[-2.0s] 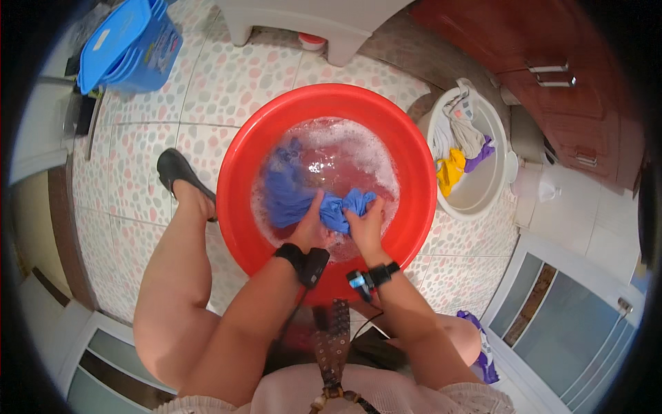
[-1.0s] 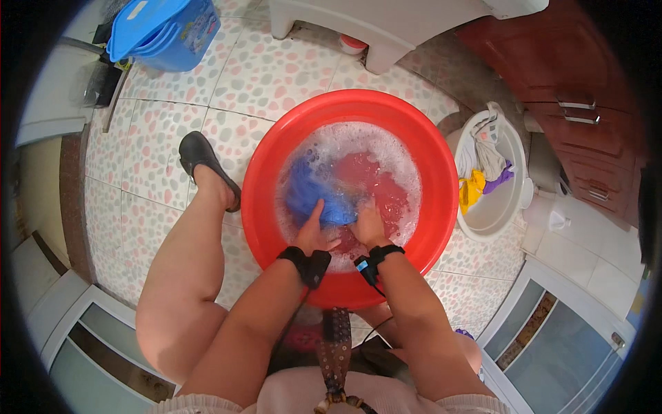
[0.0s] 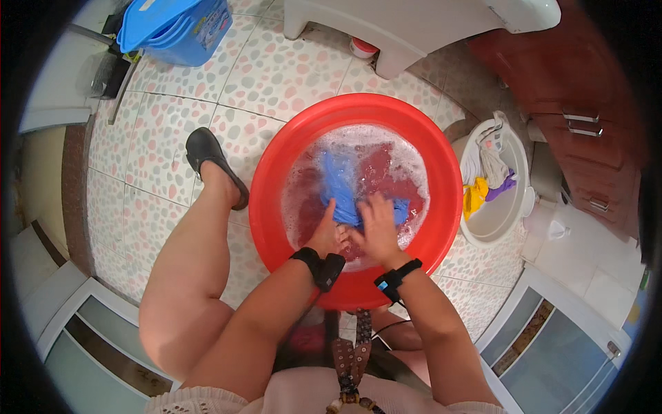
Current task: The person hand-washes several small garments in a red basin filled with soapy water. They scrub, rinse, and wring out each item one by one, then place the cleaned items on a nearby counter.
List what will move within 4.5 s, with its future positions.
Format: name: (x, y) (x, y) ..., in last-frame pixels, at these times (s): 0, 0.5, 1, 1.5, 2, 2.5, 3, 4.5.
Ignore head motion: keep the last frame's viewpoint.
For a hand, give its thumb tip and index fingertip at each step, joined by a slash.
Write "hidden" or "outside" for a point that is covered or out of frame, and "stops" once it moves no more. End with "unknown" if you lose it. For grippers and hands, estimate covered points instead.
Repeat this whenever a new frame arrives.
blue garment: (348, 199) (353, 215) (356, 203) (338, 211) (360, 220) (345, 199) (354, 216) (368, 246)
left hand: (334, 199)/(351, 211) (348, 195)/(361, 203) (351, 190)/(349, 188) (325, 183)/(338, 189) (355, 190)/(357, 196) (339, 189)/(343, 192) (354, 198)/(361, 204) (355, 202)/(377, 217)
right hand: (355, 227)/(361, 203) (350, 245)/(348, 238) (371, 198)/(388, 191) (341, 234)/(339, 206) (366, 196)/(372, 203) (353, 215)/(365, 182) (354, 204)/(359, 213) (372, 293)/(369, 275)

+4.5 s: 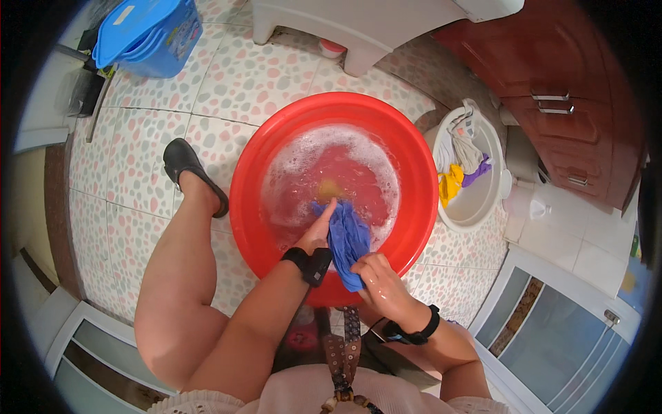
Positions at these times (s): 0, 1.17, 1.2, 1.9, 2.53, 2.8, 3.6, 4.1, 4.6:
blue garment: (349, 240) (358, 230) (356, 230) (363, 239) (374, 252) (544, 354) hidden hidden hidden
yellow garment with white band: (450, 183) (450, 183) (450, 183) (450, 183) (450, 183) (450, 183) (450, 183) (446, 184) (464, 187)
left hand: (333, 199)/(356, 212) (361, 256)/(369, 229) (359, 256)/(367, 232) (333, 253)/(325, 240) (358, 208)/(358, 212) (363, 212)/(366, 219) (355, 188)/(370, 181) (347, 177)/(355, 178) (375, 151)/(381, 150)
right hand: (358, 286)/(352, 268) (355, 210)/(351, 209) (352, 211)/(349, 210) (328, 219)/(326, 212) (409, 298)/(425, 256) (580, 342)/(598, 304) unknown

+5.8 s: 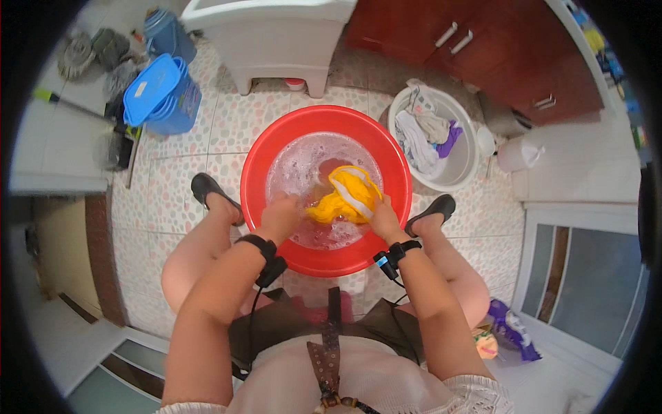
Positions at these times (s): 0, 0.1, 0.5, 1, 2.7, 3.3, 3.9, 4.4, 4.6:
yellow garment with white band: (348, 197) (351, 199) (349, 203) (328, 216) (326, 209) (334, 184) (322, 174) (327, 192) (328, 192)
left hand: (294, 214)/(297, 200) (308, 216)/(312, 206) (336, 214)/(339, 204) (312, 203)/(307, 200) (299, 215)/(299, 208) (287, 180)/(287, 179) (283, 187)/(282, 186) (313, 236)/(313, 225) (340, 248)/(346, 237)
right hand: (370, 212)/(374, 196) (365, 223)/(367, 204) (349, 228)/(342, 213) (356, 214)/(348, 206) (348, 217)/(345, 200) (388, 187)/(380, 181) (366, 203)/(356, 194) (335, 230)/(338, 215) (327, 216)/(326, 221)

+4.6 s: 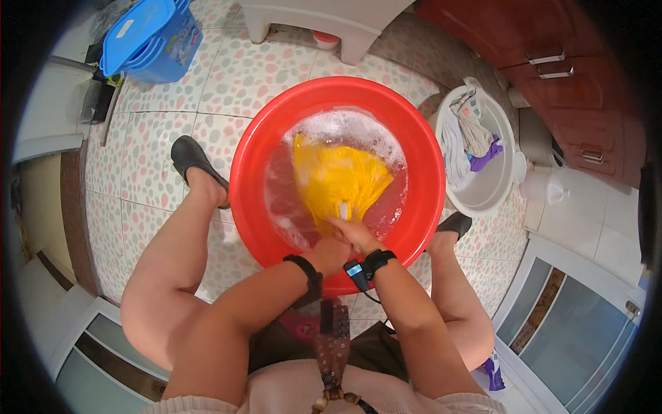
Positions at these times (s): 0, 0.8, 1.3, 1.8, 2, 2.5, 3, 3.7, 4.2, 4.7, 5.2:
yellow garment with white band: (339, 182) (344, 192) (318, 190) (315, 191) (322, 189) (314, 185) (327, 201) (339, 198) (332, 213) (343, 215) (329, 207)
left hand: (342, 254)/(350, 241) (334, 191)/(338, 189) (317, 204)/(332, 212) (348, 220)/(351, 209) (349, 200)/(354, 200) (324, 198)/(334, 208) (342, 196)/(351, 203) (316, 193)/(328, 205) (322, 187)/(339, 197) (333, 188)/(342, 192) (314, 184)/(327, 185)
right hand: (333, 213)/(330, 215) (384, 208)/(385, 195) (352, 200)/(358, 194) (336, 206)/(341, 198) (351, 193)/(362, 192) (349, 216)/(349, 186) (330, 212)/(332, 209) (342, 212)/(336, 190) (328, 237)/(328, 227) (354, 189)/(360, 194) (330, 206)/(334, 184)

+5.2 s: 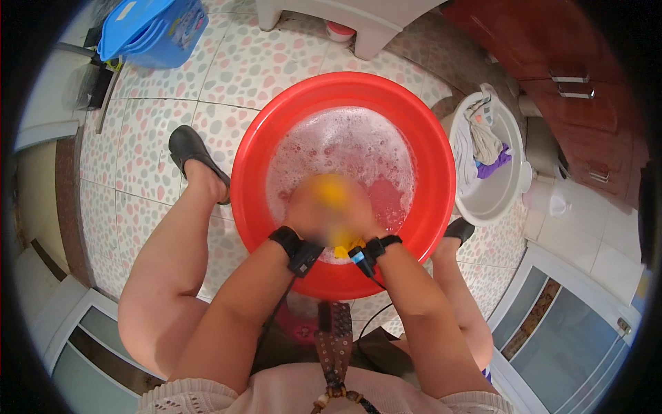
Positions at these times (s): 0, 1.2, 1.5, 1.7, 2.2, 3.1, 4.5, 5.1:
yellow garment with white band: (333, 207) (337, 196) (326, 208) (331, 207) (337, 188) (361, 222) (374, 213) (358, 211)
left hand: (319, 183)/(332, 184) (312, 173)/(323, 172) (318, 177)/(332, 185) (325, 185)/(341, 189) (314, 180)/(314, 176) (346, 181)/(373, 192) (391, 227)/(392, 221) (369, 226)/(360, 206)
right hand: (334, 207)/(339, 183) (339, 193)/(346, 168) (328, 224)/(326, 214) (330, 206)/(329, 205) (348, 194)/(365, 181) (368, 258)/(375, 240) (359, 201)/(354, 190) (352, 190)/(353, 197)

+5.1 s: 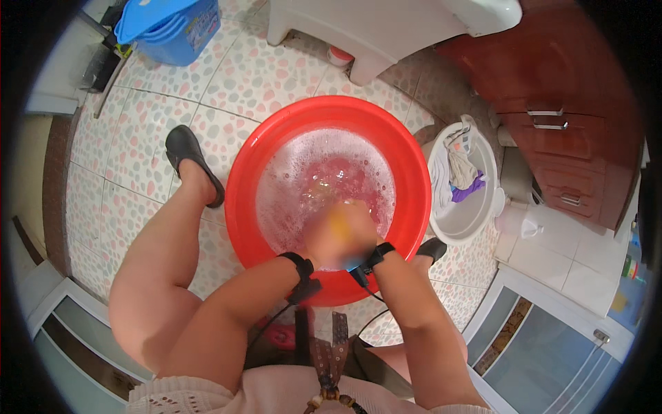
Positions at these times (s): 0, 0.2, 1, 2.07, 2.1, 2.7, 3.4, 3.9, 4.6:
yellow garment with white band: (339, 225) (328, 230) (425, 220) hidden hidden hidden hidden hidden hidden
beige printed garment: (460, 160) (460, 160) (460, 160) (460, 160) (460, 160) (460, 156) (501, 181) (387, 214) (332, 202)
left hand: (349, 239)/(341, 220) (341, 244)/(330, 219) (382, 180)/(391, 195) (343, 157)/(357, 161) (344, 156)/(357, 159) (338, 158)/(339, 159) (363, 174)/(368, 171) (350, 164)/(355, 155) (345, 154)/(355, 142)
right hand: (334, 205)/(335, 212) (330, 210)/(333, 215) (463, 245)/(469, 212) unknown

